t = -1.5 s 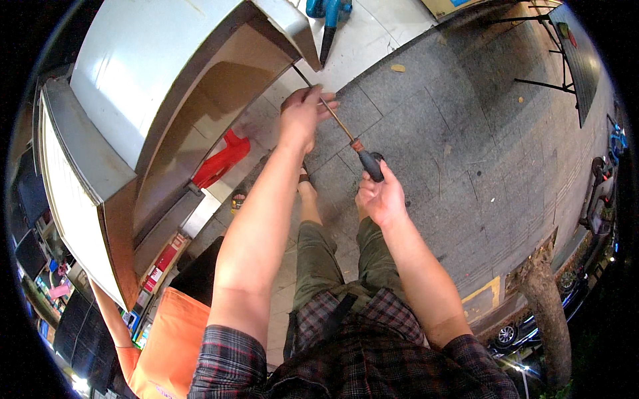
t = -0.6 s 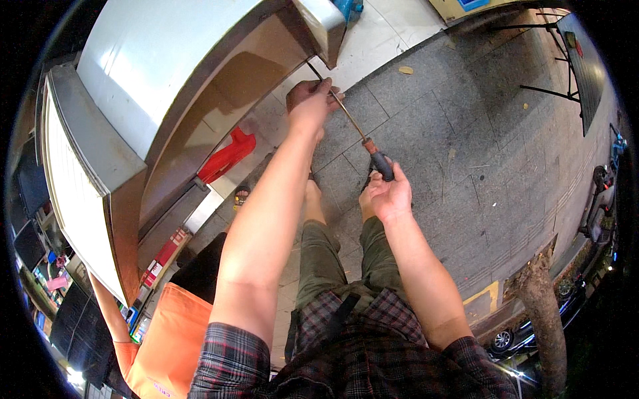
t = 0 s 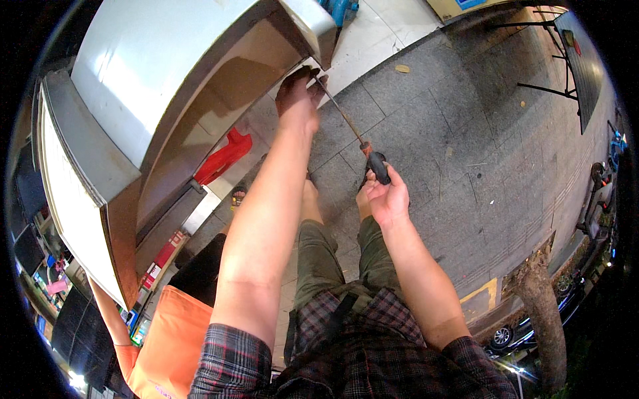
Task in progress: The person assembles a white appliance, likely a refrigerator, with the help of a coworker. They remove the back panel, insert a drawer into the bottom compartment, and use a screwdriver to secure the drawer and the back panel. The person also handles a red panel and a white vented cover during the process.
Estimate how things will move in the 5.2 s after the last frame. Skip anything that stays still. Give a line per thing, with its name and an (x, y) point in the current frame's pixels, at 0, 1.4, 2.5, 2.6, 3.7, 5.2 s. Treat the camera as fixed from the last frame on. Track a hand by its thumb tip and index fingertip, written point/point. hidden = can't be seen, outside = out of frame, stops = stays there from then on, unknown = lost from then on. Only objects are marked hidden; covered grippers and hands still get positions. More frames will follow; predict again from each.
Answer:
white ribbed refrigerator door: (82, 198) (82, 198) (82, 198) (82, 198) (88, 206) (92, 214)
left hand: (302, 74)/(304, 70) (559, 19)/(542, 10) unknown

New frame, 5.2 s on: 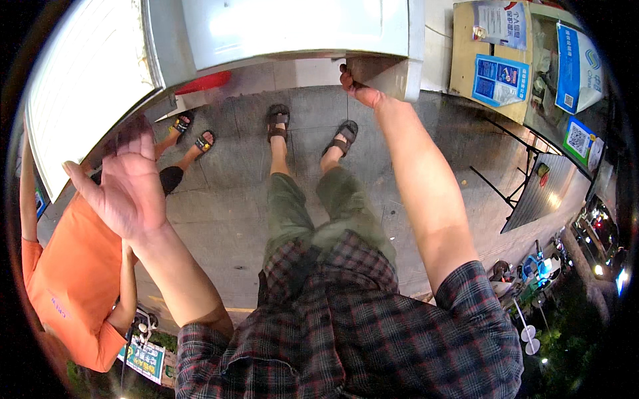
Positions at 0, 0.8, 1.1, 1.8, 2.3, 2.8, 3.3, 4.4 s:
white ribbed refrigerator door: (88, 82) (77, 113) (45, 133) (52, 202) (208, 250) (271, 161) (278, 150) (284, 154)
left hand: (67, 166)/(103, 114) (67, 152)/(81, 114) (74, 180)/(83, 144) (125, 229)/(129, 187) (239, 280)/(236, 249) (228, 223)/(224, 208) (236, 221)/(230, 206) (210, 170)/(216, 171)
right hand: (375, 47)/(352, 54) (371, 50)/(351, 54) (374, 85)/(358, 89) (324, 173)/(313, 160) (327, 206)/(321, 164) (354, 133)/(353, 127) (355, 123)/(352, 122) (363, 131)/(362, 143)

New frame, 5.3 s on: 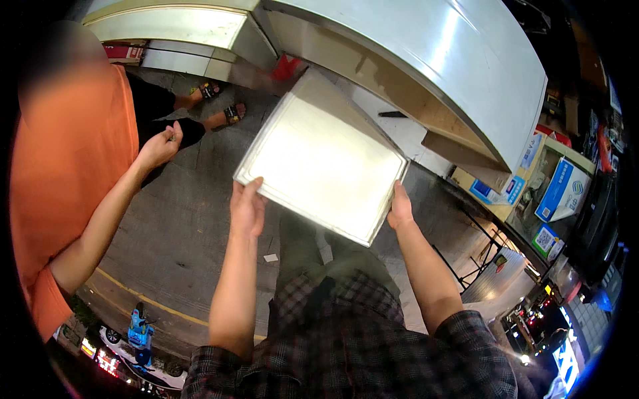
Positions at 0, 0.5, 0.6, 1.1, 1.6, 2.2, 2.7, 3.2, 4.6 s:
white ribbed refrigerator door: (323, 168) (325, 163) (326, 162) (318, 161) (320, 192) (311, 212) (318, 239) (288, 239) (276, 247)
left hand: (258, 178)/(251, 165) (276, 204)/(258, 189) (274, 202)/(257, 187) (261, 193)/(247, 179) (240, 210)/(246, 203) (250, 234)/(263, 231) (263, 269)/(271, 267) (263, 293)/(270, 288) (252, 301)/(258, 297)
right hand: (397, 181)/(387, 181) (394, 176)/(384, 175) (394, 176)/(384, 175) (392, 173)/(382, 173) (400, 183)/(406, 172) (355, 197)/(393, 175) (370, 210)/(388, 197) (343, 185)/(337, 163) (329, 202)/(326, 201)

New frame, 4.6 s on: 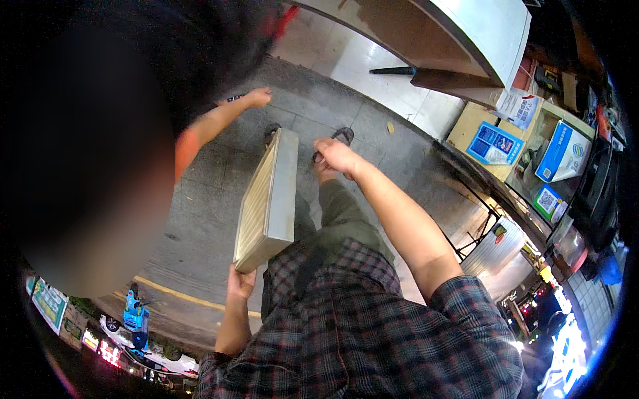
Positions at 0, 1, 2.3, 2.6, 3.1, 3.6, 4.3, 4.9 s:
white ribbed refrigerator door: (263, 202) (277, 218) (266, 229) (263, 226) (261, 225) (267, 227) (268, 225) (271, 223)
small metal hinge pin: hidden hidden (279, 107) (319, 114) (338, 137) (349, 143) (340, 146) (339, 142)
left hand: (237, 261)/(244, 256) (235, 261)/(248, 256) (238, 278)/(243, 270) (231, 270)/(243, 265) (230, 264)/(248, 258) (232, 259)/(254, 257) (234, 258)/(254, 254) (234, 256)/(252, 252)
right hand: (316, 144)/(313, 146) (334, 150)/(327, 151) (289, 110)/(287, 104) (332, 116)/(326, 116) (355, 132)/(349, 135) (362, 141)/(351, 139) (355, 145)/(342, 139) (348, 147)/(343, 142)

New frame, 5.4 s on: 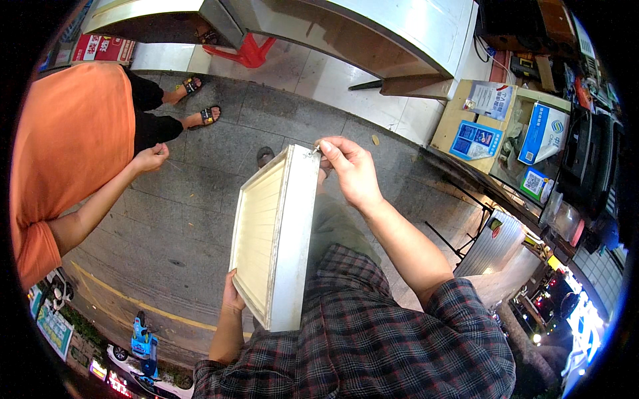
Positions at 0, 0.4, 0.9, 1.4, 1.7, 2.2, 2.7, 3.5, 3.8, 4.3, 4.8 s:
small metal hinge pin: (316, 149) (316, 149) (325, 143) (339, 142) (340, 141) (334, 145) (320, 138) (308, 133) (310, 132) (297, 135) (297, 137)
left hand: (236, 270)/(252, 266) (236, 270)/(252, 266) (235, 271)/(253, 268) (234, 270)/(252, 266) (235, 269)/(252, 266) (244, 268)/(262, 264) (247, 264)/(265, 260) (241, 265)/(258, 260) (241, 264)/(257, 259) stops
right hand: (324, 146)/(317, 147) (327, 143)/(318, 144) (338, 137)/(330, 141) (347, 137)/(338, 141) (349, 137)/(340, 141) (340, 147)/(335, 148) (324, 137)/(317, 134) (314, 133)/(306, 129) (316, 132)/(307, 128) (302, 137)/(299, 133) (302, 140)/(301, 137)

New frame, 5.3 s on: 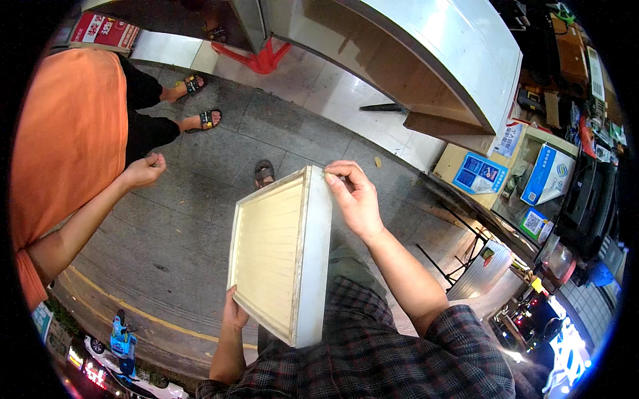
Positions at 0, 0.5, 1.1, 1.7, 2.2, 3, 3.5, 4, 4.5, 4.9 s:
white ribbed refrigerator door: (274, 254) (272, 253) (279, 240) (282, 228) (282, 219) (300, 179) (306, 172) (312, 161) (315, 156) (317, 154)
left hand: (236, 286)/(249, 281) (231, 282)/(247, 276) (229, 280)/(240, 271) (222, 271)/(230, 260) (214, 265)/(221, 254) (213, 219)/(219, 207) (217, 216)/(222, 203) (225, 197)/(227, 185) (231, 190)/(232, 176) (232, 187)/(232, 174)
right hand: (329, 179)/(326, 175) (338, 174)/(331, 170) (350, 168)/(345, 165) (371, 159)/(361, 154) (375, 158)/(366, 146) (390, 153)/(382, 143) (389, 143)/(382, 134) (398, 139)/(384, 134) stops

